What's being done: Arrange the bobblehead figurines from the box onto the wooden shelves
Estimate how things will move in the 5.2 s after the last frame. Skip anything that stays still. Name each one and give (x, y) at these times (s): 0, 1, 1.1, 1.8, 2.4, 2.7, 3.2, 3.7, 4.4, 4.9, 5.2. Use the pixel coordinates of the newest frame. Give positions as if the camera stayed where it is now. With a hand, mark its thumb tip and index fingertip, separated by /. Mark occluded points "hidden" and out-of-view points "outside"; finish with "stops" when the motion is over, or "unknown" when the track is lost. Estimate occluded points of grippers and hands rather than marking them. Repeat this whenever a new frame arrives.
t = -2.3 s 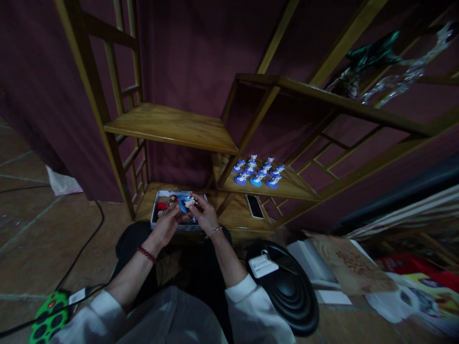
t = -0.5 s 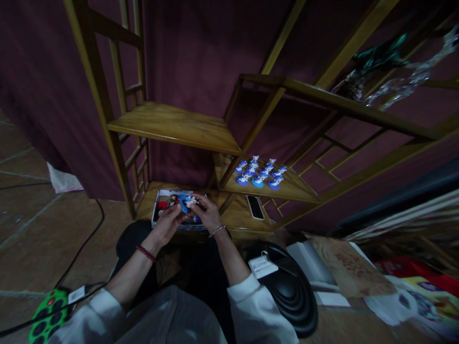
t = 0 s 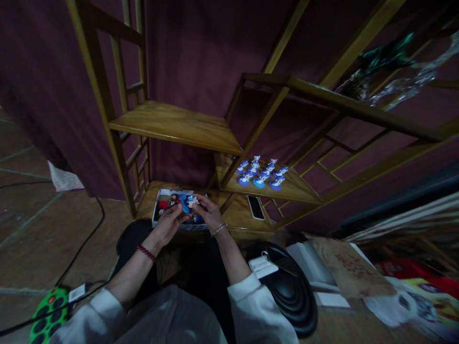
white figurine with light blue base: (189, 204) (187, 206) (188, 206) (187, 208) (187, 205) (187, 205) (189, 205) (194, 211) (216, 212) (230, 208) (240, 206)
left hand: (183, 205)/(186, 205) (183, 206)/(187, 208) (182, 206)/(187, 207) (182, 207)/(187, 208) (183, 206)/(186, 204) (183, 208)/(186, 203) (186, 209)/(187, 203) (192, 214)/(191, 213) (212, 215)/(211, 212) (228, 211)/(228, 210) (236, 210)/(239, 210)
right hand: (192, 205)/(192, 196) (189, 208)/(188, 199) (189, 208)/(188, 199) (189, 209)/(186, 200) (189, 206)/(188, 193) (189, 206)/(188, 194) (189, 207)/(188, 197) (193, 211)/(191, 203) (215, 213)/(212, 203) (232, 212)/(235, 195) (239, 218)/(243, 197)

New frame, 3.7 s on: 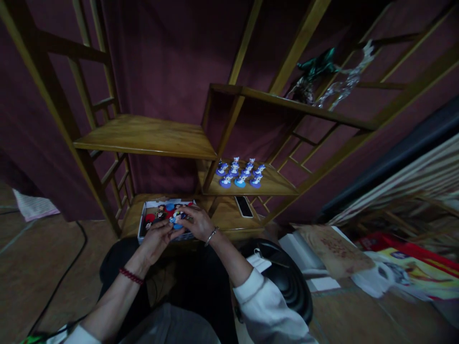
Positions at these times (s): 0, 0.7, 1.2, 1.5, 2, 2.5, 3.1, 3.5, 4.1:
white figurine with light blue base: (178, 220) (199, 218) (213, 212) (222, 209) (239, 209) (252, 210) (250, 206) (264, 207) (284, 194)
left hand: (176, 224)/(175, 223) (196, 221)/(194, 219) (211, 215)/(210, 215) (218, 213)/(221, 212) (235, 213)/(238, 211) (245, 204)/(253, 209) (248, 202)/(251, 205) (264, 202)/(266, 206) (282, 192)/(287, 195)
right hand: (176, 221)/(174, 213) (198, 219)/(195, 210) (214, 216)/(216, 198) (222, 220)/(224, 199) (238, 218)/(240, 201) (250, 218)/(250, 203) (249, 216)/(249, 198) (263, 216)/(260, 198) (284, 202)/(280, 190)

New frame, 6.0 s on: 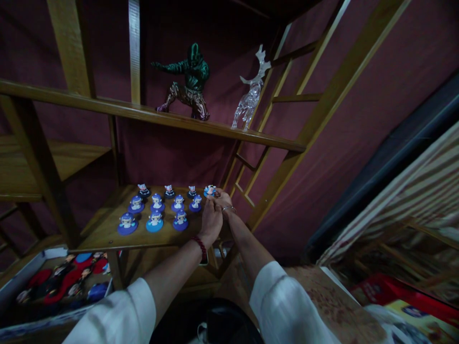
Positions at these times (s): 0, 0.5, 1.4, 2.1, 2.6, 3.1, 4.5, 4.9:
left hand: (218, 205)/(217, 197) (216, 206)/(217, 200) (217, 209)/(217, 201) (217, 209)/(218, 201) (219, 213)/(219, 199) (208, 237)/(209, 213) (203, 240)/(205, 216) (203, 239)/(205, 215)

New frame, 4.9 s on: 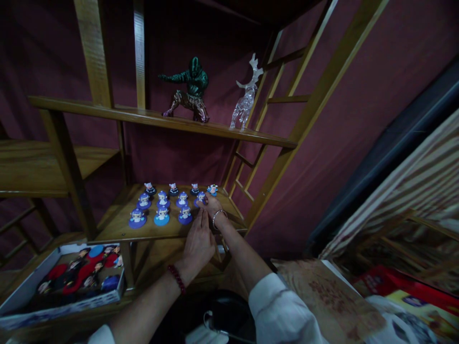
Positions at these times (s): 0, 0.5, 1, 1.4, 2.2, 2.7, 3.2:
left hand: (207, 232)/(208, 209) (207, 232)/(207, 211) (207, 232)/(207, 211) (208, 233)/(208, 211) (196, 243)/(204, 227) (155, 244)/(166, 238) (153, 243)/(165, 237)
right hand: (198, 202)/(202, 202) (198, 203)/(200, 200) (198, 202)/(200, 201) (199, 202)/(200, 200) (201, 208)/(201, 204) (160, 218)/(154, 204) (159, 216)/(155, 206)

